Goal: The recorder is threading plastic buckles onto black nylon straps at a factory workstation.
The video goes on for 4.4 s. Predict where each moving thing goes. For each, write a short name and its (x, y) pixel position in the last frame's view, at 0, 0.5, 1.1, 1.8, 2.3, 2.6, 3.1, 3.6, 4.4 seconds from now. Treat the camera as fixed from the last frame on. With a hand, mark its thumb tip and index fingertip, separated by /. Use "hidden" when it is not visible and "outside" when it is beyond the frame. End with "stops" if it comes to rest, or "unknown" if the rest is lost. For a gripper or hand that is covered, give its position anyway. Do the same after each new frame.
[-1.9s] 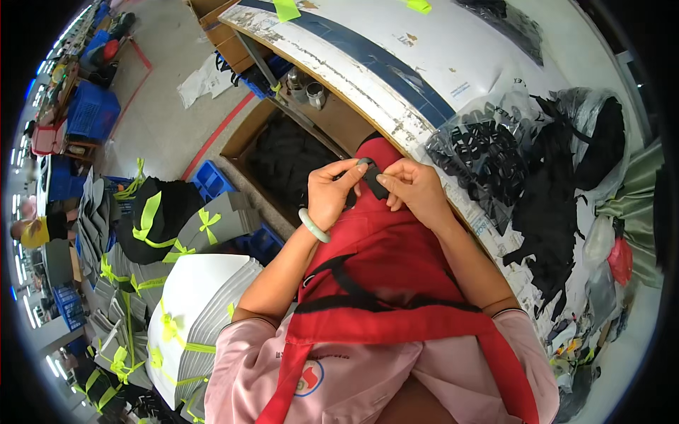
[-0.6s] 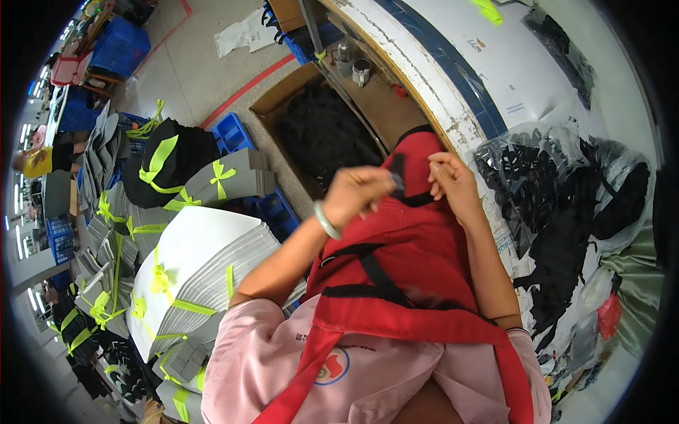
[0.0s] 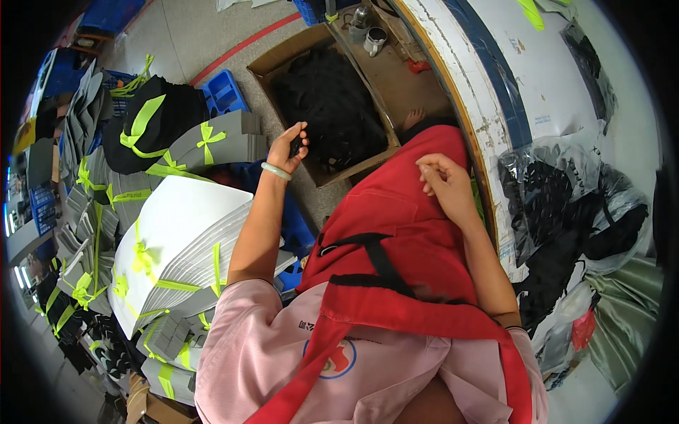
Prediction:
cardboard box of black straps: (324, 106) (324, 106) (324, 106) (324, 106) (328, 99) (322, 97) (318, 91) (308, 80) (270, 95)
left hand: (297, 121)/(305, 126) (346, 99)/(353, 99) (555, 194)/(551, 188) (307, 137)/(277, 131) (304, 155)/(294, 153) (295, 154)/(291, 153) (268, 135)/(266, 137) (238, 126)/(236, 130) (199, 146)/(199, 151)
right hand: (424, 168)/(418, 166) (408, 161)/(399, 163) (410, 188)/(411, 170) (393, 106)/(395, 101) (376, 115)/(386, 109) (380, 112)/(381, 109) (375, 88)/(374, 90) (381, 79)/(382, 77) (346, 76)/(349, 75)

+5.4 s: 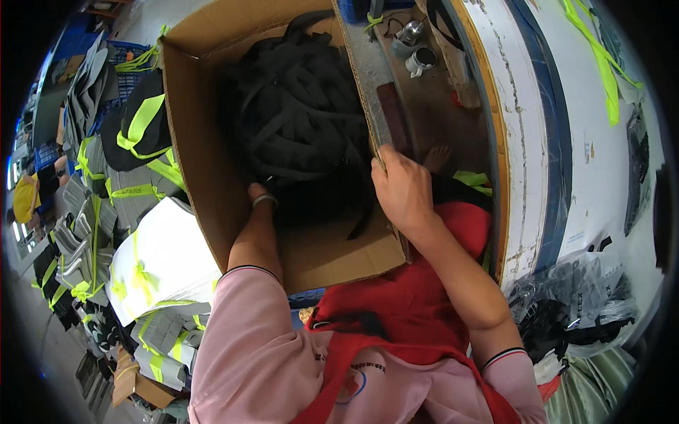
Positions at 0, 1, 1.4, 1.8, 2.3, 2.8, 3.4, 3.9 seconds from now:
cardboard box of black straps: (286, 143) (250, 153) (300, 142) (315, 144) (349, 122) (354, 133) stops
left hand: (268, 175)/(268, 178) (238, 186)/(243, 189) (216, 97)/(218, 75) (200, 119)/(188, 94) (264, 112)/(267, 102) (332, 160)/(336, 154) (425, 225)/(438, 215) (532, 304)/(535, 298)
right hand: (382, 161)/(388, 161) (354, 158)/(362, 149) (390, 157)/(394, 152) (417, 146)/(417, 139) (420, 119)/(415, 116) (398, 154)/(396, 146) (429, 308)/(428, 298) (434, 316)/(433, 307)

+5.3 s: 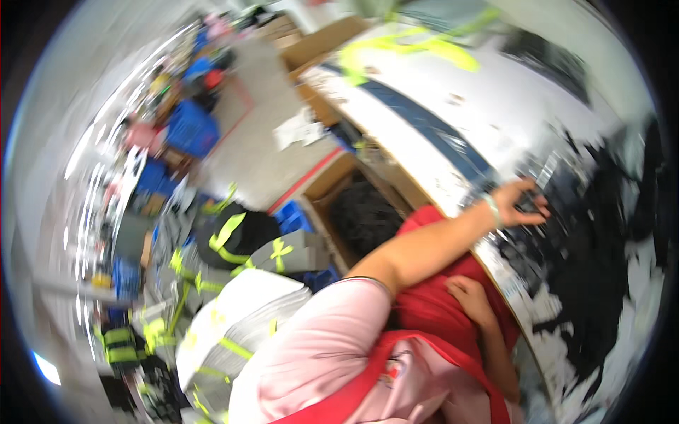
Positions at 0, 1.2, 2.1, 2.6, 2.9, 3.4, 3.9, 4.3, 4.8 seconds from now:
handful of black plastic buckles: (527, 201) (431, 274) (424, 268) (426, 269) (427, 273) (424, 269) (432, 273) (438, 277) (439, 289)
black plastic buckle: hidden hidden hidden hidden hidden hidden (451, 285) (448, 293) (451, 305)
left hand: (529, 178)/(534, 187) (441, 271)/(447, 273) (435, 245)/(444, 254) (440, 251)/(448, 254) (443, 252)/(450, 246) (439, 251)/(445, 251) (446, 283)/(450, 280) (445, 291)/(449, 289) (445, 306)/(450, 304)
right hand: (446, 285)/(443, 283) (448, 255)/(449, 260) (462, 248)/(462, 248) (455, 253)/(455, 254) (463, 253)/(462, 253) (468, 255)/(466, 251) (458, 287)/(449, 286) (543, 335)/(548, 325) (568, 320)/(573, 314)

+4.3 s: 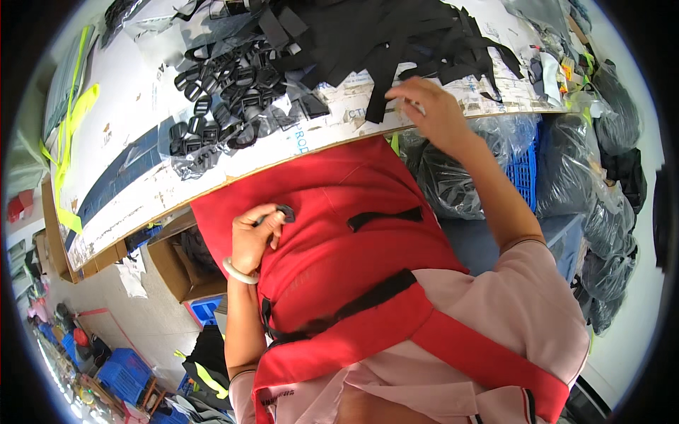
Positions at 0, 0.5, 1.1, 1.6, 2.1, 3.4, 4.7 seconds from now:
handful of black plastic buckles: (260, 220) (272, 227) (238, 213) (236, 214) (237, 219) hidden (199, 290)
black plastic buckle: (285, 213) (298, 217) (258, 192) (255, 194) (255, 199) (229, 211) (219, 273)
black nylon strap: hidden hidden (356, 62) (373, 59) (377, 66) (260, 217) (221, 244)
left hand: (280, 217)/(281, 210) (296, 225)/(296, 218) (257, 201)/(260, 198) (255, 203)/(257, 197) (255, 207)/(257, 200) (235, 221)/(227, 214) (207, 279)/(203, 269)
right hand: (398, 110)/(388, 99) (402, 70)/(399, 60) (354, 64)/(348, 53) (371, 63)/(368, 52) (372, 65)/(372, 53) (228, 199)/(231, 211) (211, 212)/(216, 215)

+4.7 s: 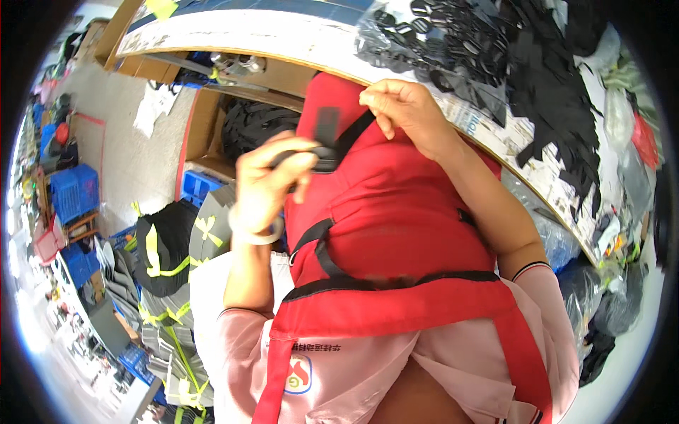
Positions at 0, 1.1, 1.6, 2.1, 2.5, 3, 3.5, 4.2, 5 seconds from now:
handful of black plastic buckles: (282, 158) (354, 153) hidden hidden hidden (314, 124) (315, 121) (319, 136) (323, 152)
black plastic buckle: hidden (380, 155) (380, 133) (361, 111) (345, 110) (344, 97) (341, 95) (328, 101) (335, 123)
black nylon strap: hidden hidden hidden (619, 95) (411, 167) (404, 156) (397, 147) (378, 146) (385, 155)
left hand: (304, 154)/(309, 141) (377, 158)/(385, 148) (380, 139)/(382, 143) (356, 115)/(362, 132) (340, 117)/(347, 130) (345, 111)/(344, 101) (344, 111)/(342, 102) (329, 120)/(324, 113) (323, 118)/(336, 116)
right hand: (366, 103)/(361, 109) (387, 149)/(380, 163) (519, 91)/(529, 85) (612, 104)/(605, 91) (373, 123)/(375, 136) (363, 109)/(366, 129) (363, 99)/(359, 110) (339, 91)/(334, 95) (346, 125)/(341, 119)

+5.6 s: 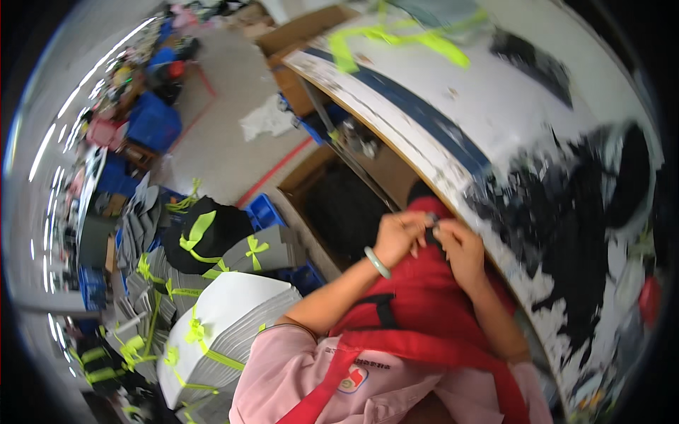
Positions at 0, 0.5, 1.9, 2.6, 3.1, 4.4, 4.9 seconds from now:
handful of black plastic buckles: (407, 237) (404, 227) (406, 253) (422, 252) (421, 260) (419, 234) (418, 245)
left hand: (423, 223)/(428, 219) (428, 225)/(430, 217) (412, 220)/(428, 235) (436, 233)/(438, 237) (437, 241)/(438, 249) (441, 232)/(442, 224) (436, 231)/(443, 233)
right hand: (436, 232)/(433, 228) (436, 230)/(436, 234) (425, 241)/(424, 246) (449, 250)/(445, 248) (561, 259)/(564, 251) (460, 228)/(452, 238) (453, 236)/(446, 233)

